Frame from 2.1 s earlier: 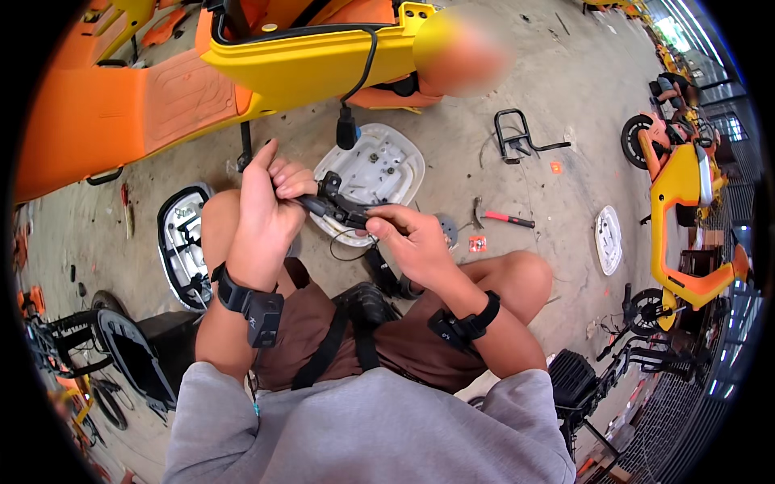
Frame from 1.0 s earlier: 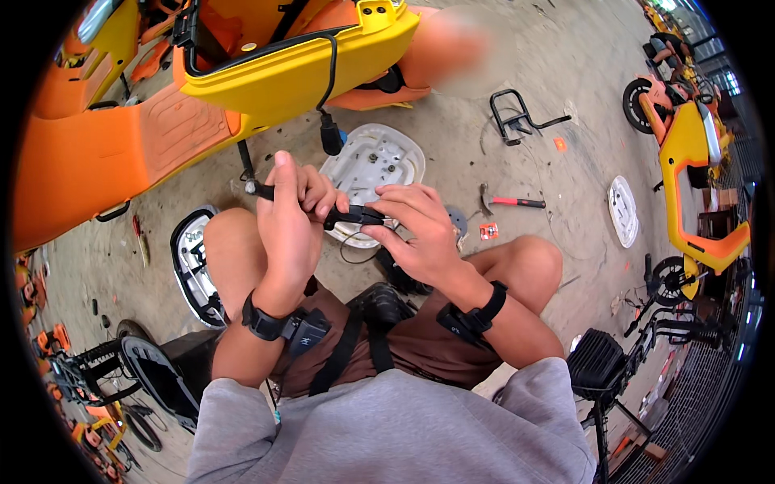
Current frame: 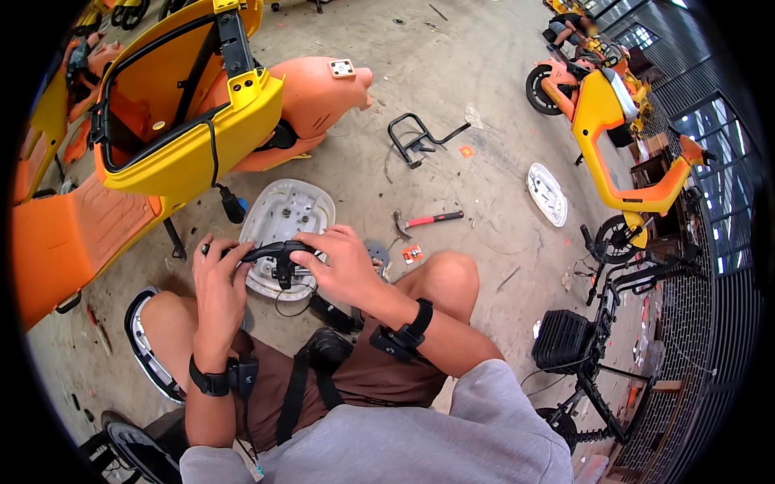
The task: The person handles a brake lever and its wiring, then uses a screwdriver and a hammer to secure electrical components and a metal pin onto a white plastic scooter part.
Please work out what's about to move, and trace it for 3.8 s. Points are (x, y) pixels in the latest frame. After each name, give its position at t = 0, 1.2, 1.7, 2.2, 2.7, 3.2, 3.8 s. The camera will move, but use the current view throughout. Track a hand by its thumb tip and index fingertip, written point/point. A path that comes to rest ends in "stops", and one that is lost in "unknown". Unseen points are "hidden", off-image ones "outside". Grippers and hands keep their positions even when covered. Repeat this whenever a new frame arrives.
black brake lever assembly: (279, 253) (299, 285) (290, 280) (294, 283) (296, 283) (289, 285) (257, 284)
left hand: (246, 271)/(247, 246) (301, 294)/(291, 271) (296, 287)/(281, 267) (303, 296)/(279, 264) (307, 292)/(281, 273) (298, 293)/(283, 279) (260, 279)/(248, 272)
right hand: (295, 259)/(298, 240) (298, 282)/(289, 248) (303, 267)/(288, 249) (310, 280)/(282, 252) (313, 281)/(278, 252) (301, 284)/(278, 247) (322, 240)/(324, 227)

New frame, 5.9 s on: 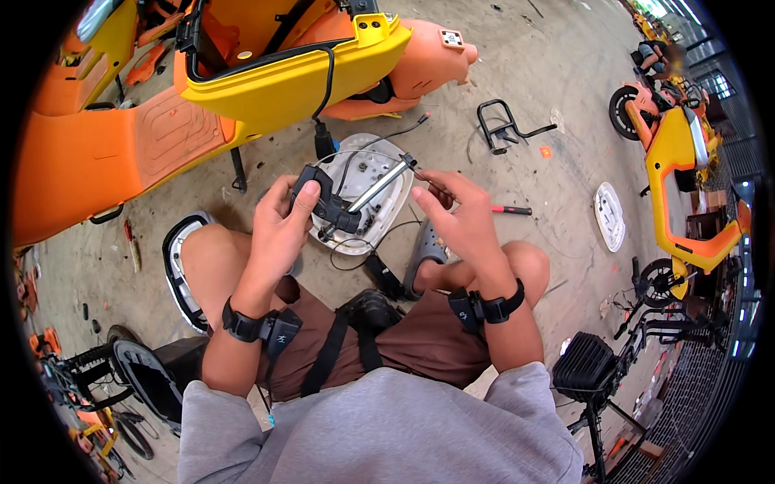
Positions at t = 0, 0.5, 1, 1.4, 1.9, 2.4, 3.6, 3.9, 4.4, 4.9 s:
black brake lever assembly: (327, 202) (332, 202) (337, 211) (342, 218) (337, 224) (337, 225) (321, 188) (329, 182) (338, 170) (339, 172)
thin steel brake cable: (369, 151) (369, 149) (372, 147) (384, 152) (375, 168) (375, 171) (344, 168) (358, 153) (351, 146) (348, 158)
left hand: (312, 182)/(315, 193) (323, 188)/(321, 192) (317, 189)/(327, 195) (323, 197)/(332, 202) (312, 200)/(325, 204) (315, 203)/(327, 211) (293, 184)/(298, 181) (302, 177)/(310, 179) (308, 166)/(319, 175) (305, 160)/(322, 177)
right hand: (419, 193)/(422, 178) (426, 182)/(425, 167) (426, 184)/(423, 168) (443, 180)/(442, 166) (429, 196)/(421, 183) (428, 198)/(420, 183) (397, 218)/(380, 198) (397, 209)/(389, 199) (374, 218)/(371, 212) (374, 211)/(378, 209)

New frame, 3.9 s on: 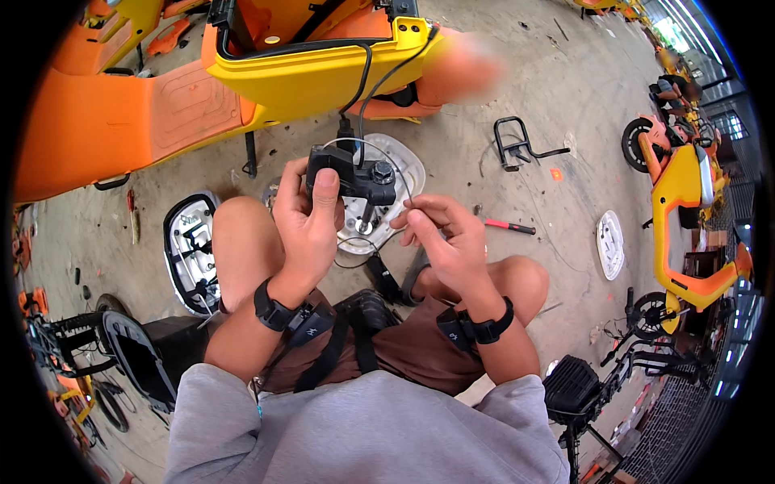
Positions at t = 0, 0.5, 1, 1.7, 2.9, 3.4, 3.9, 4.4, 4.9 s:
black brake lever assembly: (351, 179) (361, 168) (362, 170) (356, 210) (383, 264) (378, 253) (373, 251) (360, 223) (338, 194)
thin steel brake cable: (383, 154) (375, 146) (370, 158) (379, 225) (394, 267) (394, 260) (391, 257) (374, 236) (392, 168)
left hand: (326, 171)/(331, 173) (333, 160)/(341, 170) (330, 154)/(344, 174) (330, 178)/(337, 196) (394, 276)/(374, 257) (390, 268)/(373, 245) (380, 266)/(376, 235) (365, 228)/(355, 209) (332, 181)/(317, 189)
right hand: (414, 215)/(407, 204) (390, 220)/(386, 214) (389, 214)/(393, 211) (398, 227)/(402, 222) (401, 256)/(404, 248) (402, 244)/(398, 236) (406, 233)/(401, 225) (401, 243)/(397, 232) (430, 210)/(428, 199)

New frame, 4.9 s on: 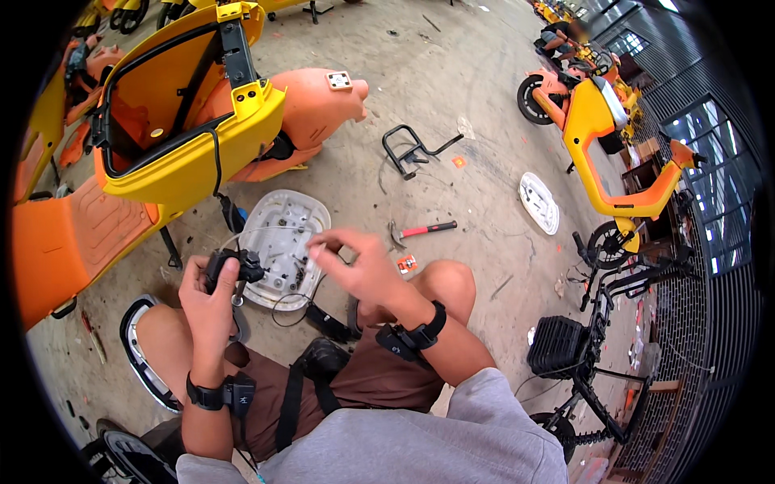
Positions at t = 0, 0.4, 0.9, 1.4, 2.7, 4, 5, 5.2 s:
black brake lever assembly: (239, 267) (249, 271) (260, 274) (282, 271) (297, 263) (288, 282) (287, 282) (272, 288)
thin steel brake cable: (272, 229) hidden hidden hidden hidden (302, 246) (296, 251) (300, 233)
left hand: (229, 259)/(221, 269) (246, 263)/(237, 264) (270, 273)/(255, 265) (289, 287)/(276, 249) (294, 286)/(283, 247) (294, 285)/(286, 269) (275, 287)/(274, 274) (257, 288)/(259, 275)
right hand: (318, 254)/(314, 245) (343, 222)/(342, 207) (296, 262)/(296, 243) (292, 252)/(293, 242) (318, 250)/(306, 237) (300, 256)/(289, 257) (306, 240)/(291, 241) (321, 220)/(301, 222)

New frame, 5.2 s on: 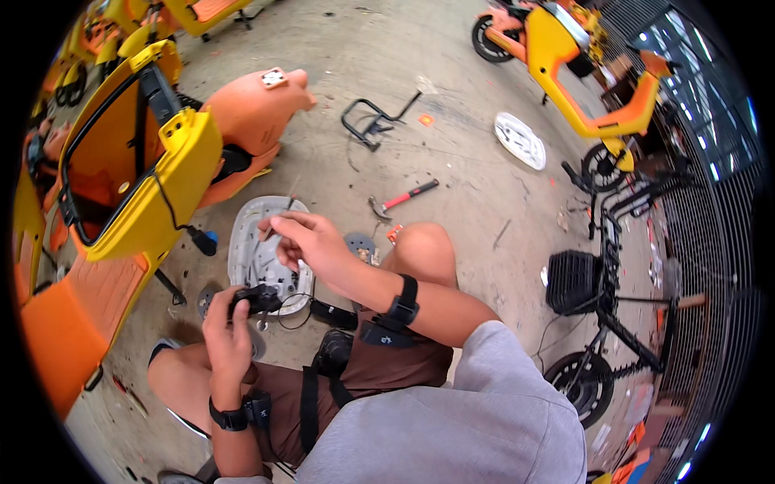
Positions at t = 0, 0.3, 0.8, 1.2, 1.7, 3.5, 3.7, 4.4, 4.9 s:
black brake lever assembly: (256, 299) (249, 315) (227, 320) (198, 326) (241, 341) (216, 345) (221, 341) (216, 339) (211, 331)
thin steel brake cable: (262, 240) (279, 219) (301, 202) (317, 226) (404, 275) (230, 237) (241, 240) (309, 199) (244, 188)
left hand: (241, 303)/(240, 290) (229, 296)/(228, 285) (211, 300)/(210, 304) (164, 314)/(167, 309) (222, 314)/(226, 310) (172, 310)/(189, 317) (179, 306)/(198, 316) (174, 306)/(190, 319) (161, 305)/(178, 311)
right hand: (277, 221)/(261, 228) (297, 197)/(279, 208) (385, 144)/(355, 153) (513, 198)/(501, 189) (583, 227)/(578, 215) (624, 176)/(634, 166) (537, 133)/(532, 121) (485, 202)/(476, 199) (513, 196)/(509, 189)

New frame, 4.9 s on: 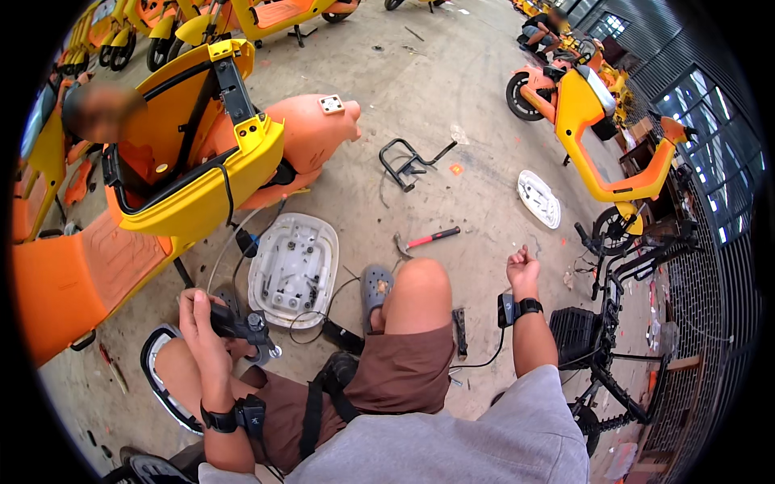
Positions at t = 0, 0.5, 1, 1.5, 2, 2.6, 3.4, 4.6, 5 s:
black brake lever assembly: (240, 327) (154, 326) (148, 328) (223, 332) (267, 322) (274, 316) (273, 318) (318, 300) (309, 277)
thin steel brake cable: (279, 201) (292, 223) (350, 284) (251, 201) (332, 243) (340, 190) (275, 178) (323, 234) hidden
left hand: (195, 290)/(209, 300) (113, 294)/(130, 304) (123, 300)/(137, 303) (181, 287)/(202, 302) (222, 278)/(244, 299) (233, 279)/(256, 296) (228, 280)/(251, 301) (286, 263)/(301, 282) (306, 286)/(308, 280)
right hand: (528, 251)/(525, 244) (573, 223)/(572, 219) (609, 293)/(611, 293) (630, 205)/(642, 193) (465, 261)/(467, 261) (563, 284)/(564, 286) (467, 288)/(460, 276) (319, 307)/(320, 277) (334, 261)/(325, 255)

